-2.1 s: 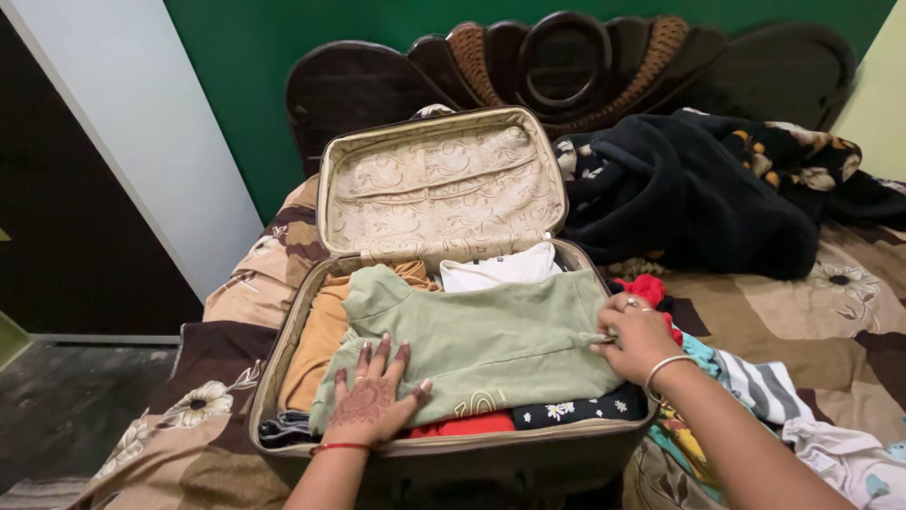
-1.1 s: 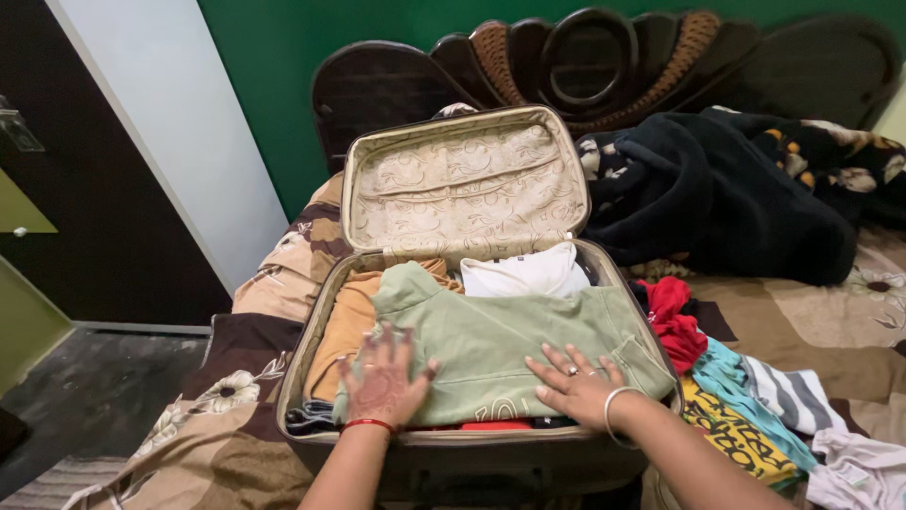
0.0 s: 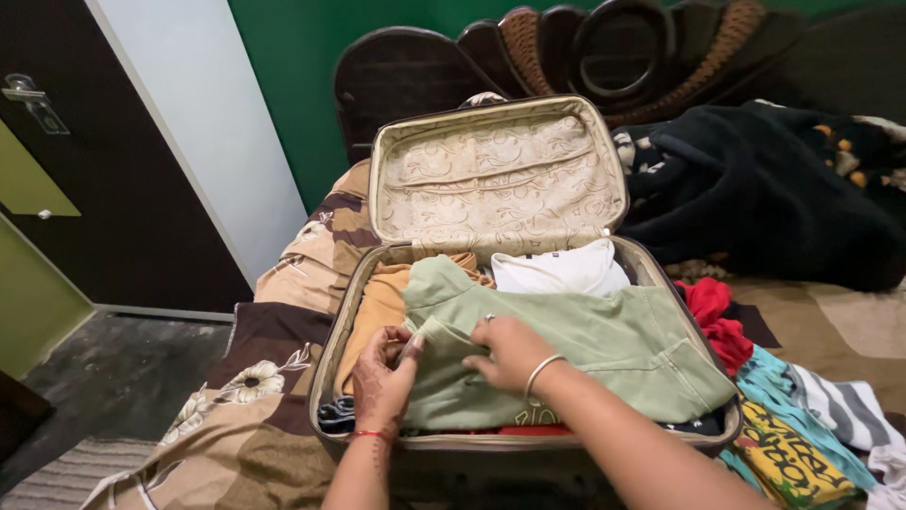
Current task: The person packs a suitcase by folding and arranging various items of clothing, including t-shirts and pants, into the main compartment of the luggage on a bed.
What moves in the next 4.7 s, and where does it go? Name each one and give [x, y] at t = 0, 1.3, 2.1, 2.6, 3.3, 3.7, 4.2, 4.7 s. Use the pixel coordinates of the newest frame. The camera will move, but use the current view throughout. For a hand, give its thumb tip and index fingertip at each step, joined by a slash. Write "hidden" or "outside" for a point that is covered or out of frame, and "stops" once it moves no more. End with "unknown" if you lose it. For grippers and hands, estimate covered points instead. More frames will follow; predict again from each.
sage green t-shirt: [545, 351] [527, 359] [530, 354] [540, 351] [537, 366] [543, 367] [547, 362] [555, 370]
left hand: [419, 346]/[410, 339] [473, 382]/[453, 333] [512, 426]/[489, 345] [516, 413]/[487, 341] [436, 287]/[408, 278] [439, 290]/[433, 279] [445, 338]/[442, 287] [422, 388]/[424, 370]
right hand: [468, 364]/[480, 352] [625, 384]/[635, 370] [636, 376]/[632, 342] [613, 397]/[608, 347] [629, 316]/[605, 291] [639, 317]/[623, 300] [666, 309]/[640, 292] [680, 341]/[648, 329]

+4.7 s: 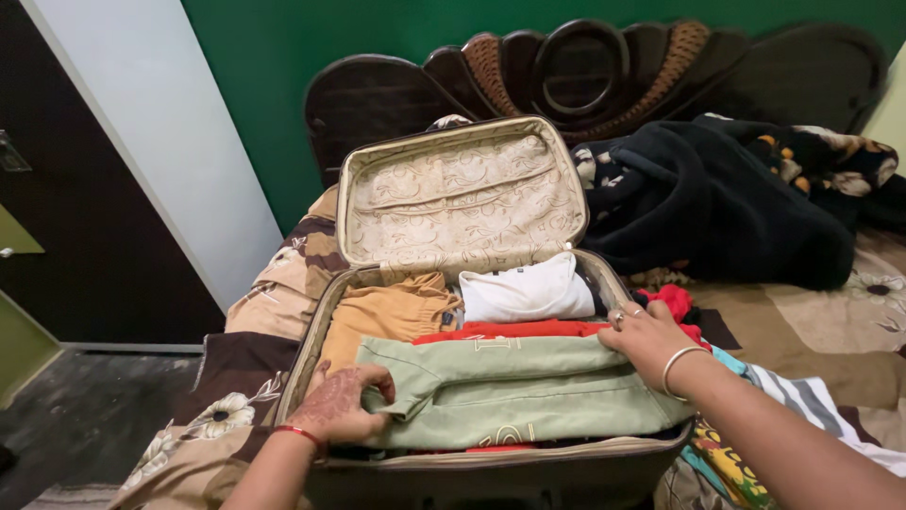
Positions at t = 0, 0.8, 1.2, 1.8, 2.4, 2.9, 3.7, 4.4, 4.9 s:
sage green t-shirt: [517, 390] [515, 397] [508, 396] [511, 393] [501, 393] [464, 404] [453, 391] [400, 391] [397, 385]
left hand: [384, 420]/[385, 401] [467, 408]/[445, 360] [467, 407]/[444, 360] [467, 405]/[441, 357] [470, 408]/[443, 356] [449, 340]/[469, 351] [483, 393]/[481, 379] [370, 379]/[349, 341] [364, 391]/[336, 348]
right hand: [637, 350]/[606, 341] [540, 389]/[539, 351] [572, 387]/[581, 344] [619, 372]/[622, 337] [631, 363]/[638, 340] [493, 349]/[502, 334] [521, 373]/[541, 345] [426, 367]/[430, 348] [416, 380]/[417, 385]

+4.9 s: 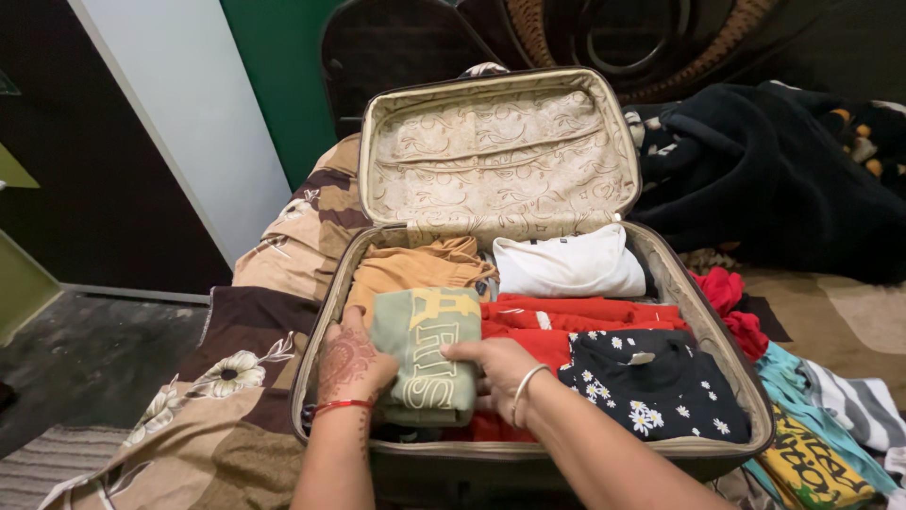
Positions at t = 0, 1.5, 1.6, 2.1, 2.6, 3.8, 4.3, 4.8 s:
sage green t-shirt: [426, 354] [452, 336] [426, 343] [409, 377] [402, 389] [380, 378] stops
bright red t-shirt: [731, 309] [731, 309] [731, 309] [731, 309] [731, 309] [731, 309] [717, 295] [721, 271]
left hand: [387, 358]/[357, 308] [413, 302]/[425, 294] [395, 308]/[380, 305] [362, 344]/[365, 286] [377, 386]/[379, 349] [649, 343]/[634, 309] [676, 348]/[653, 309] [668, 347]/[648, 308]
right hand: [448, 350]/[445, 355] [501, 301]/[490, 299] [474, 314]/[485, 293] [435, 356]/[452, 317] [424, 450]/[379, 378] [647, 349]/[635, 324] [690, 338]/[702, 313] [749, 266]/[764, 265]

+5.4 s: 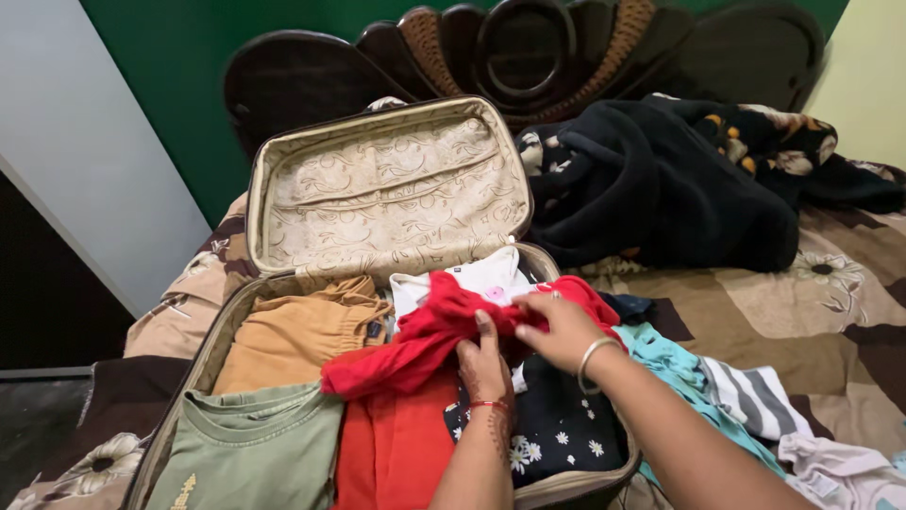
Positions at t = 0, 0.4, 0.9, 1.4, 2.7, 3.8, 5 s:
bright red t-shirt: [460, 323] [457, 317] [511, 307] [535, 388] [497, 384] [449, 324] [425, 307]
left hand: [481, 312]/[487, 337] [431, 311]/[463, 333] [331, 311]/[347, 310] [357, 341]/[367, 337] [422, 406]/[418, 375] [350, 315]/[368, 327] [296, 386]/[295, 348]
right hand: [518, 331]/[514, 301] [545, 294]/[544, 290] [575, 189]/[575, 184] [415, 403]/[429, 376] [612, 318]/[596, 287] [549, 279]/[530, 281] [582, 318]/[560, 295]

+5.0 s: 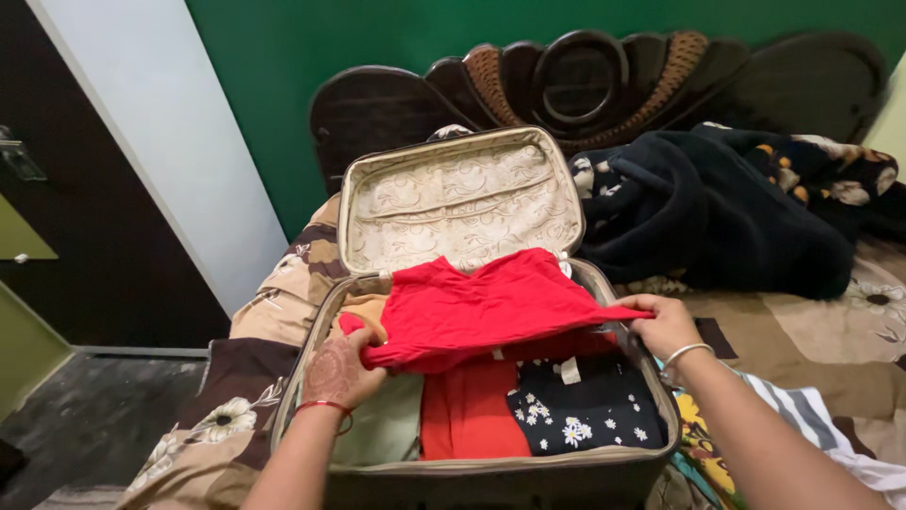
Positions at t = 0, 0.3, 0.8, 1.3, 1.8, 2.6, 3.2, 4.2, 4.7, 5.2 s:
bright red t-shirt: [488, 309] [491, 315] [500, 351] [494, 357] [499, 355] [503, 357] [485, 362] [497, 363] stops
left hand: [378, 369]/[376, 337] [367, 368]/[366, 338] [397, 413]/[384, 331] [405, 368]/[385, 358] [491, 419]/[459, 359] [486, 367]/[472, 329] [421, 312]/[400, 306] [422, 302]/[408, 303] [434, 301]/[427, 295] [437, 296]/[413, 302]
right hand: [630, 329]/[609, 306] [633, 335]/[617, 329] [640, 393]/[613, 388] [609, 367]/[583, 359] [555, 375]/[558, 341] [529, 336]/[531, 328] [556, 298]/[555, 290] [569, 285]/[569, 280] [563, 285]/[565, 277] [561, 284]/[567, 280]

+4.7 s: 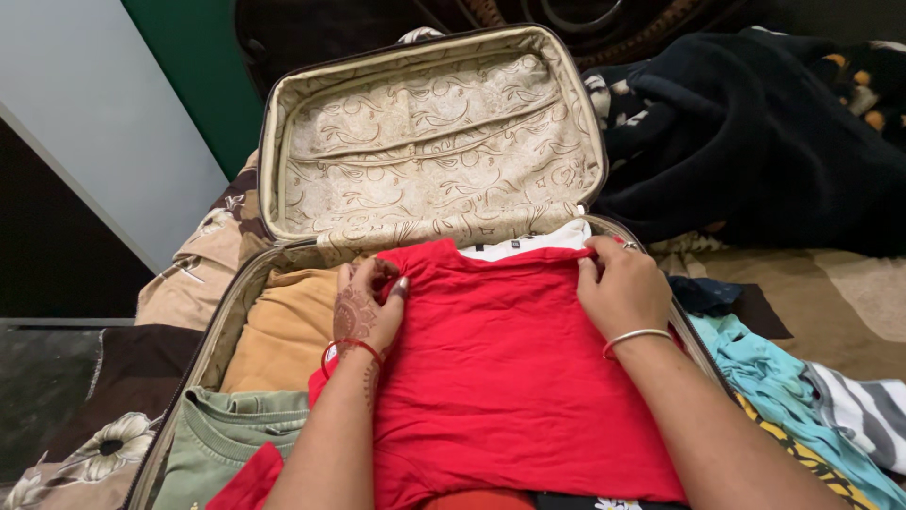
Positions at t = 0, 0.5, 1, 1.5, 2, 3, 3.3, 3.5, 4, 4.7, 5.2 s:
left hand: [401, 281]/[392, 273] [405, 275]/[372, 283] [421, 301]/[361, 302] [385, 276]/[361, 284] [376, 285]/[372, 257] [373, 260]/[348, 265] [348, 265]/[328, 265] [349, 277]/[328, 281] [488, 316]/[483, 266] [478, 318]/[442, 268] [449, 332]/[429, 286]
right hand: [587, 258]/[589, 246] [585, 257]/[594, 251] [587, 260]/[593, 253] [586, 261]/[594, 251] [586, 257]/[597, 252] [497, 323]/[490, 270] [517, 305]/[518, 256] [539, 291]/[557, 246] [492, 328]/[489, 273] [508, 303]/[518, 248] [531, 329]/[534, 278]

